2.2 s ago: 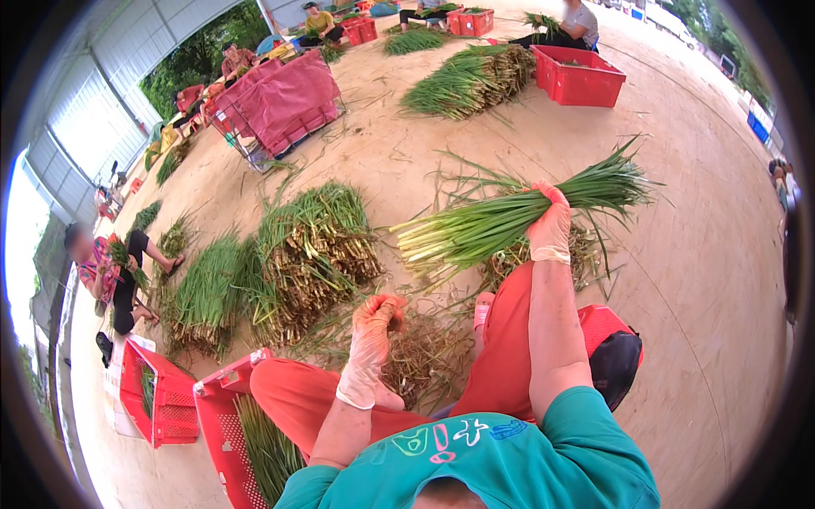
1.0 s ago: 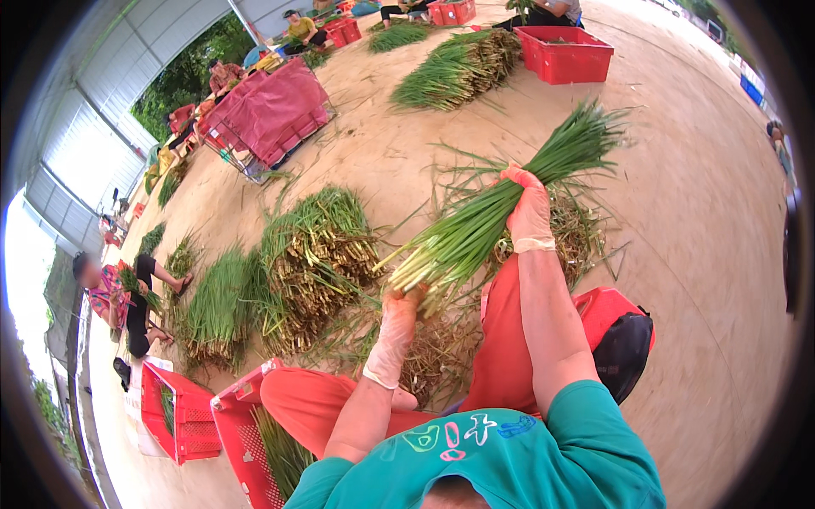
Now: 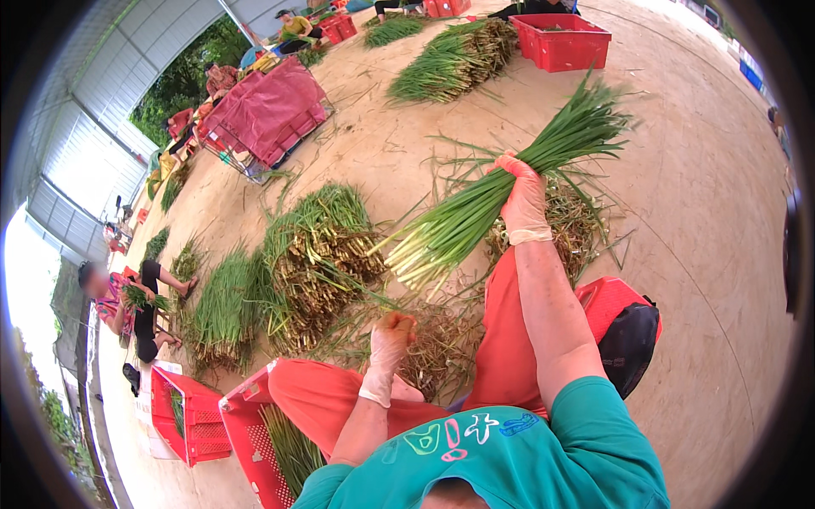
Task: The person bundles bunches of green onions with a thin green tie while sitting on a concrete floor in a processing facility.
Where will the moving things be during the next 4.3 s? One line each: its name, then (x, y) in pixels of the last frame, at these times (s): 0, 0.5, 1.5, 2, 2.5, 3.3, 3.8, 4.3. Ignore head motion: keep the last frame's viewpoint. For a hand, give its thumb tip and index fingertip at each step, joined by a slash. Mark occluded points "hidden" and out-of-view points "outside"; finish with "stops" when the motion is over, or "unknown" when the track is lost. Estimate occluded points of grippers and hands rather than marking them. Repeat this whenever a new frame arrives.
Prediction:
bunch of green onions: (493, 193) (486, 199) (486, 196) (487, 172) (401, 209) (360, 244) (375, 251) (377, 266)
left hand: (412, 312)/(414, 316) (396, 287)/(401, 284) (412, 277)/(408, 266) (413, 277)/(411, 276) (415, 238)/(421, 225) (355, 269)/(349, 260) (350, 332)/(344, 308) (297, 317)/(300, 319)
right hand: (504, 156)/(507, 153) (496, 160)/(494, 160) (486, 168)/(492, 164) (459, 184)/(466, 173) (421, 208)/(405, 208) (390, 269)/(388, 246) (403, 269)/(397, 244) (407, 269)/(397, 254)

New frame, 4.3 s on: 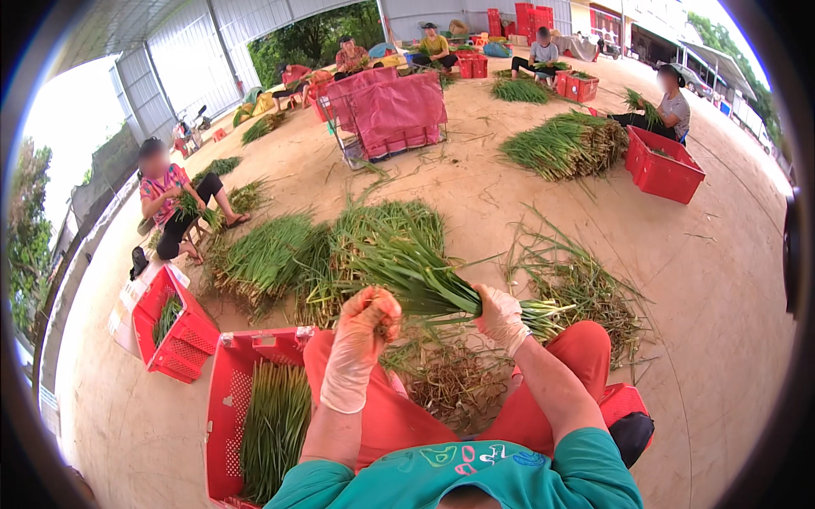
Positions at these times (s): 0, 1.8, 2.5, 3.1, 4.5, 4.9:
bunch of green onions: (452, 291) (454, 319) (451, 325) (455, 319) (456, 306) (474, 286)
left hand: (388, 298)/(390, 301) (379, 303)/(383, 303) (365, 292)/(370, 296) (392, 321)/(396, 322) (363, 300)/(360, 300) (362, 278)/(356, 288)
right hand: (476, 306)/(474, 289) (479, 323)/(471, 308) (483, 328)/(479, 315) (481, 324)/(478, 316) (489, 311)/(483, 296) (510, 292)/(500, 273)

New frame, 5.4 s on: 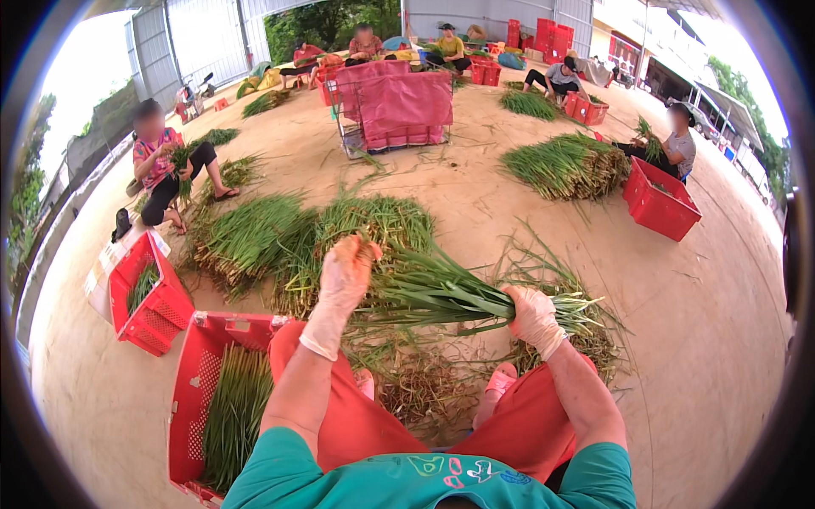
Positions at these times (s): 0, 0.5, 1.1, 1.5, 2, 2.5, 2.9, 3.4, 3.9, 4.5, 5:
bunch of green onions: (479, 300) (478, 309) (480, 315) (495, 297) (489, 301) (486, 300) (486, 302) (489, 304) (483, 309) stops
left hand: (370, 243)/(371, 256) (404, 279)/(405, 277) (411, 286)/(412, 287) (354, 263)/(359, 242) (405, 276)/(406, 284) (399, 282)/(402, 287) (388, 265)/(380, 263) (378, 256)/(385, 262) (387, 264)/(393, 266) (395, 276)/(397, 274) (399, 278)/(402, 277)
right hand: (510, 310)/(504, 293) (512, 314)/(506, 298) (511, 323)/(502, 302) (526, 312)/(523, 294) (520, 314)/(516, 298) (517, 312)/(515, 298) (518, 311)/(515, 298) (519, 313)/(515, 297) (515, 318)/(510, 299) stops

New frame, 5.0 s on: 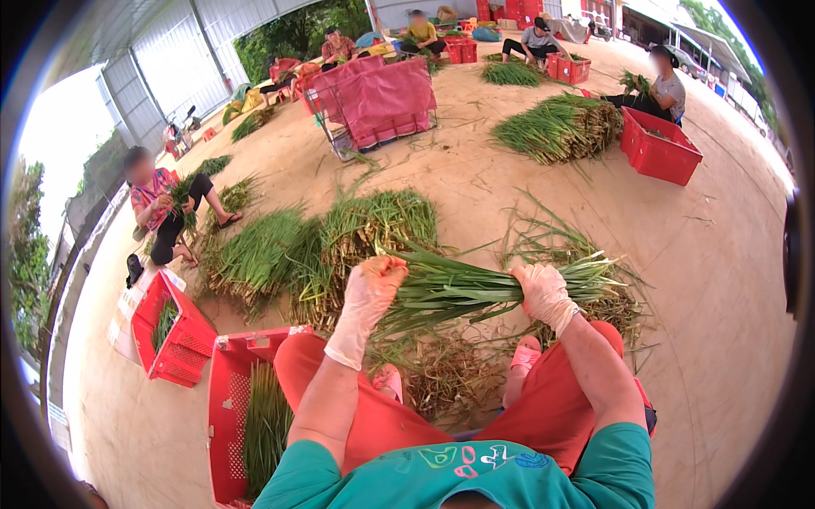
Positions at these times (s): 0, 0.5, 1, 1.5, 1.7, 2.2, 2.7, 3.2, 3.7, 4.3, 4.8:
bunch of green onions: (492, 289) (493, 286) (487, 286) (483, 293) (487, 291) (491, 277) (495, 273) (494, 279) (488, 283) (488, 285) (497, 275)
left hand: (400, 269)/(403, 268) (390, 263)/(392, 261) (387, 255)/(392, 261) (410, 281)/(408, 286) (389, 266)/(394, 265) (400, 281)/(399, 278) (362, 259)/(367, 263) (361, 264)/(363, 265) (339, 258)/(340, 268) (362, 260)/(358, 260) (351, 263)/(355, 253)

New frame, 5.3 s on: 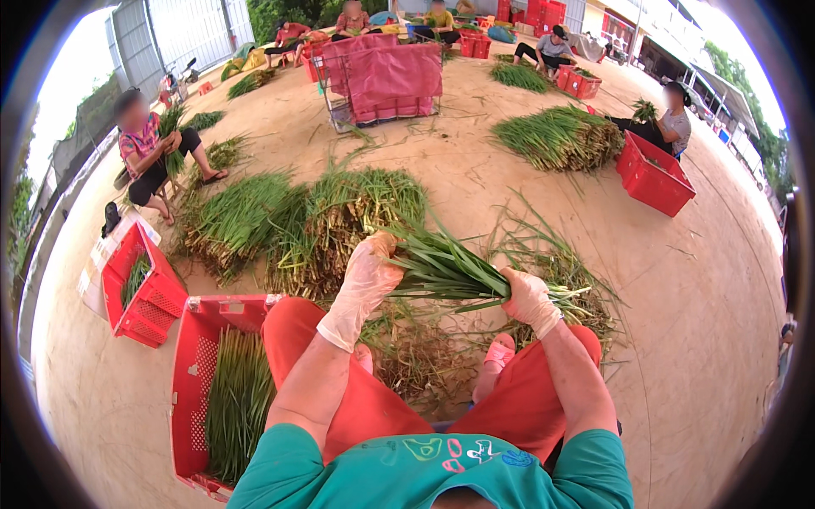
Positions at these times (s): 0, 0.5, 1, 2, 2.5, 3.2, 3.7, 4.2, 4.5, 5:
left hand: (401, 260)/(403, 251) (395, 246)/(393, 257) (431, 268)/(425, 271) (402, 265)/(407, 260) (424, 277)/(428, 270) (395, 256)/(395, 238) (371, 238)/(372, 228) (392, 262)/(393, 249) (396, 261)/(399, 257) (385, 234)/(391, 230)

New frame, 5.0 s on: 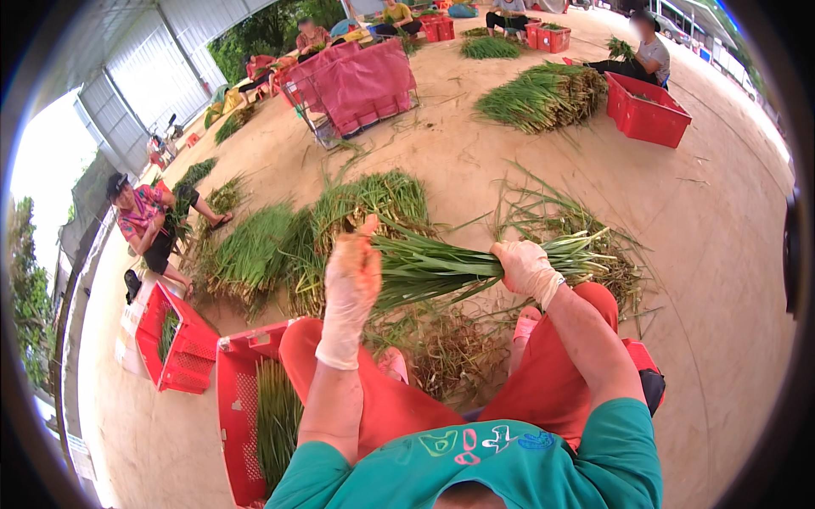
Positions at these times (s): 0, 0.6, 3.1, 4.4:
bunch of green onions: (471, 265) (471, 253) (482, 212) (441, 281)
left hand: (369, 242)/(373, 237) (380, 258)/(378, 257) (400, 260)/(392, 246) (331, 240)/(331, 221)
right hand: (505, 268)/(498, 257) (503, 266)/(495, 251) (469, 257)/(465, 239) (449, 315)/(440, 302)

